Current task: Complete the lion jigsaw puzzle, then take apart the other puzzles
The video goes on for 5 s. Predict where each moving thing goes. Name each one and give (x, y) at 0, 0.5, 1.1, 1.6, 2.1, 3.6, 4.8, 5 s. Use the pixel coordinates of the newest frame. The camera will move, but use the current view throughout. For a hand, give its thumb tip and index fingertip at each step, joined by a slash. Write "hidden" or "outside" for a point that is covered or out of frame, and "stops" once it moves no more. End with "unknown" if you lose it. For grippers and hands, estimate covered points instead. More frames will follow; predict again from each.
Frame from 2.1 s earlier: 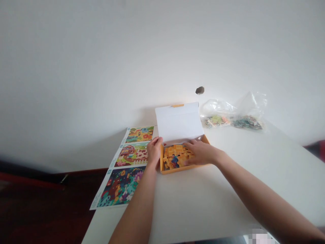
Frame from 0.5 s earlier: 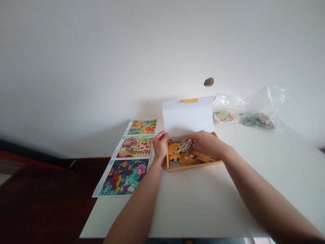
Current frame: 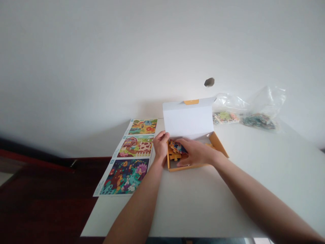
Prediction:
orange puzzle box: (193, 145) (193, 145) (193, 145) (193, 144) (193, 144) (193, 142) (195, 143) (200, 146)
pile of orange-backed jigsaw pieces: (180, 151) (189, 152) (195, 150) (190, 152) (190, 152) (187, 150) (190, 149) hidden
right hand: (180, 164)/(176, 142) (187, 146)/(184, 144) (197, 136)/(202, 137) (195, 154)/(201, 145) (190, 154)/(195, 143) (185, 140)/(190, 140) (208, 138)/(205, 138) (236, 134)/(231, 133)

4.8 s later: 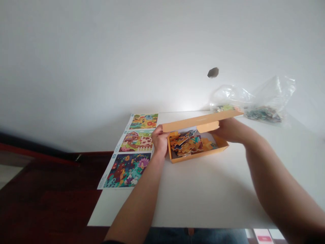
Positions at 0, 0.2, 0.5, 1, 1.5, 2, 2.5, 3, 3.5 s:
orange puzzle box: (196, 138) (202, 141) (197, 144) (192, 130) (191, 119) (196, 120) (196, 126) (195, 123) (192, 120)
pile of orange-backed jigsaw pieces: (191, 144) hidden hidden hidden hidden (190, 124) (190, 126) stops
left hand: (170, 131)/(169, 129) (170, 133)/(170, 134) (166, 133)/(166, 132) (169, 125)/(170, 120) (167, 126)/(167, 120) (177, 132)/(176, 130) (169, 128)/(170, 124) (168, 126)/(171, 116) (175, 133)/(169, 121)
right hand: (210, 132)/(207, 132) (240, 128)/(234, 127) (223, 147)/(211, 123) (194, 140)/(197, 117) (213, 108)/(213, 107) (215, 110)/(225, 97) (220, 113)/(215, 112) (234, 93)/(226, 96) (209, 122)/(208, 118)

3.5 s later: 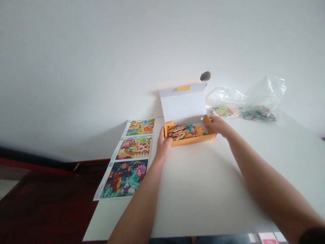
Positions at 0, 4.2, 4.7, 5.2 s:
orange puzzle box: (188, 123) hidden hidden (300, 150)
pile of orange-backed jigsaw pieces: (186, 131) (183, 145) stops
left hand: (172, 137)/(165, 126) (172, 134)/(172, 128) (172, 135)/(173, 130) (175, 137)/(177, 132)

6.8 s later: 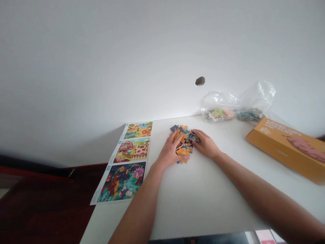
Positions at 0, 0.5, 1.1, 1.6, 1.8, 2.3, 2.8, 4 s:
pile of orange-backed jigsaw pieces: (184, 142) (186, 138) (187, 131) (185, 132) (184, 132) (180, 135) (180, 135) (182, 141)
left hand: (189, 158)/(183, 135) (189, 166)/(185, 135) (177, 145)/(177, 131) (182, 148)/(184, 139) (175, 143)/(180, 137) (185, 153)/(188, 142) (181, 144)/(180, 145) (181, 156)/(190, 148)
right hand: (193, 142)/(191, 131) (200, 132)/(200, 128) (203, 131)/(204, 129) (199, 146)/(193, 130) (194, 148)/(193, 132) (193, 147)/(190, 136) (193, 145)/(192, 141) (198, 153)/(194, 144)

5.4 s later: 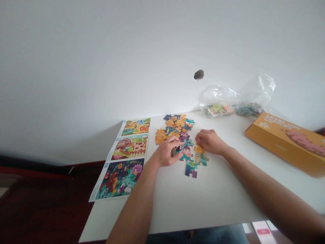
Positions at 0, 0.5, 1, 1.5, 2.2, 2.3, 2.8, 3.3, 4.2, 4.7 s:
left hand: (182, 154)/(186, 145) (182, 151)/(184, 150) (183, 151)/(187, 148) (168, 141)/(166, 129) (179, 144)/(184, 134) (180, 143)/(185, 135) (171, 134)/(170, 130) (167, 141)/(169, 130) (155, 131)/(154, 127) (181, 146)/(183, 139)
right hand: (198, 142)/(197, 141) (195, 147)/(200, 142) (192, 151)/(188, 143) (190, 152)/(184, 141) (190, 144)/(185, 135) (190, 143)/(187, 135) (195, 137)/(191, 134) (195, 136)/(193, 134) (194, 137)/(192, 134) (194, 144)/(191, 143)

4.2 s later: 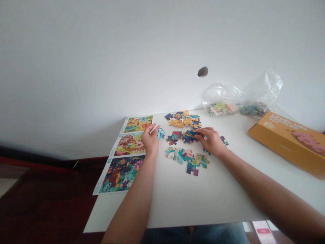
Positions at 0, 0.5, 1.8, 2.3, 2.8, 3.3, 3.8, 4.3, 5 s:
left hand: (157, 128)/(157, 125) (183, 144)/(185, 137) (182, 146)/(185, 137) (186, 149)/(183, 136) (186, 148)/(185, 143) (180, 141)/(179, 139) (184, 149)/(192, 142) (185, 147)/(186, 141) (186, 151)/(190, 143)
right hand: (196, 135)/(194, 132) (196, 142)/(193, 141) (193, 144)/(192, 141) (192, 147)/(190, 141) (196, 134)/(198, 140) (204, 133)/(206, 127) (202, 135)/(202, 129) (208, 128)/(205, 123) (195, 152)/(191, 142)

